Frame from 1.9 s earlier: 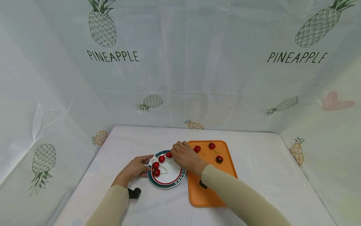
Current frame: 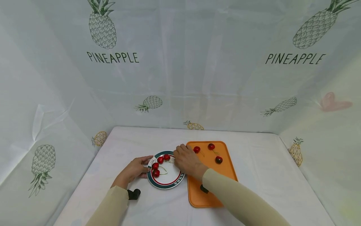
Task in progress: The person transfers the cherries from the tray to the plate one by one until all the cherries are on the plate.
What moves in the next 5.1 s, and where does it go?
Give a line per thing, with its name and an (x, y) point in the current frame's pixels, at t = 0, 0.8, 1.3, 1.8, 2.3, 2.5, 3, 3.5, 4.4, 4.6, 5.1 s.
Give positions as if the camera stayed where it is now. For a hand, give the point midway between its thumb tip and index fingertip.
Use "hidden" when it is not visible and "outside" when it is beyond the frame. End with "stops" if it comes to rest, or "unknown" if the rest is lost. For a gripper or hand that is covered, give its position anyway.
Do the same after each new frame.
red cherry: (197, 149) (197, 149) (197, 149) (197, 149) (197, 148) (199, 147) (194, 147) (184, 153) (165, 172) (163, 176) (162, 179)
right hand: (176, 160) (203, 150) (208, 155) (207, 156) (208, 152) (208, 150) (203, 150) (192, 155) (173, 174) (171, 177) (171, 179)

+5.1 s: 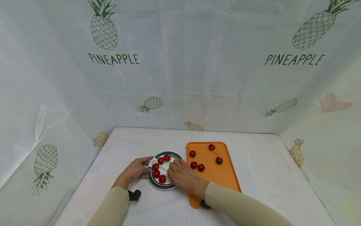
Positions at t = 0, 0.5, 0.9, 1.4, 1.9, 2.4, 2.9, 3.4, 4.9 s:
red cherry: (219, 161) (219, 161) (219, 161) (219, 161) (219, 161) (219, 161) (219, 161) (219, 161) (192, 153)
right hand: (171, 179) (171, 180) (171, 177) (186, 163) (214, 151) (225, 155) (225, 158) (229, 160) (201, 154)

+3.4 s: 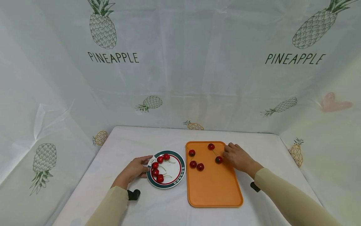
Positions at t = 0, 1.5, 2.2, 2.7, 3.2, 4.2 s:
red cherry: (219, 159) (191, 153) (168, 162) (164, 168) stops
right hand: (229, 160) (201, 154) (177, 163) (171, 170) stops

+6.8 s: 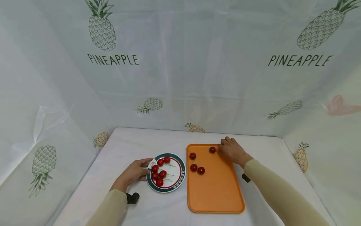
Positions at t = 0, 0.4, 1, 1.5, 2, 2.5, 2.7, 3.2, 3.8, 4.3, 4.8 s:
red cherry: (212, 150) (211, 149) (205, 150) (196, 152) (181, 158) (168, 164) (166, 165) stops
right hand: (224, 152) (222, 154) (217, 154) (207, 156) (191, 163) (177, 170) (175, 171) (174, 172) (173, 173) (192, 160) (199, 166)

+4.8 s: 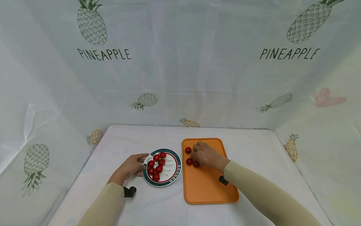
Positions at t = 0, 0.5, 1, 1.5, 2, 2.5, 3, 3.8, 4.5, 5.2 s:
red cherry: (196, 164) (196, 164) (196, 165) (198, 165) (198, 165) (197, 165) (195, 155) (183, 154) (169, 152) (168, 154)
right hand: (194, 160) (193, 160) (199, 161) (205, 162) (206, 163) (203, 164) (203, 158) (192, 158) (175, 158) (174, 161)

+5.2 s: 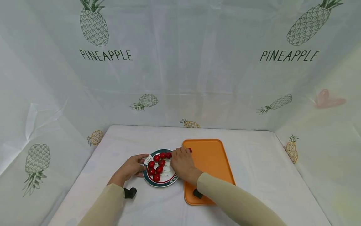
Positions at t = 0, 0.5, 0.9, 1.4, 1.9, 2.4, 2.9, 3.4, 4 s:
right hand: (174, 161) (174, 161) (172, 161) (184, 149) (191, 156) (191, 159) (194, 160) stops

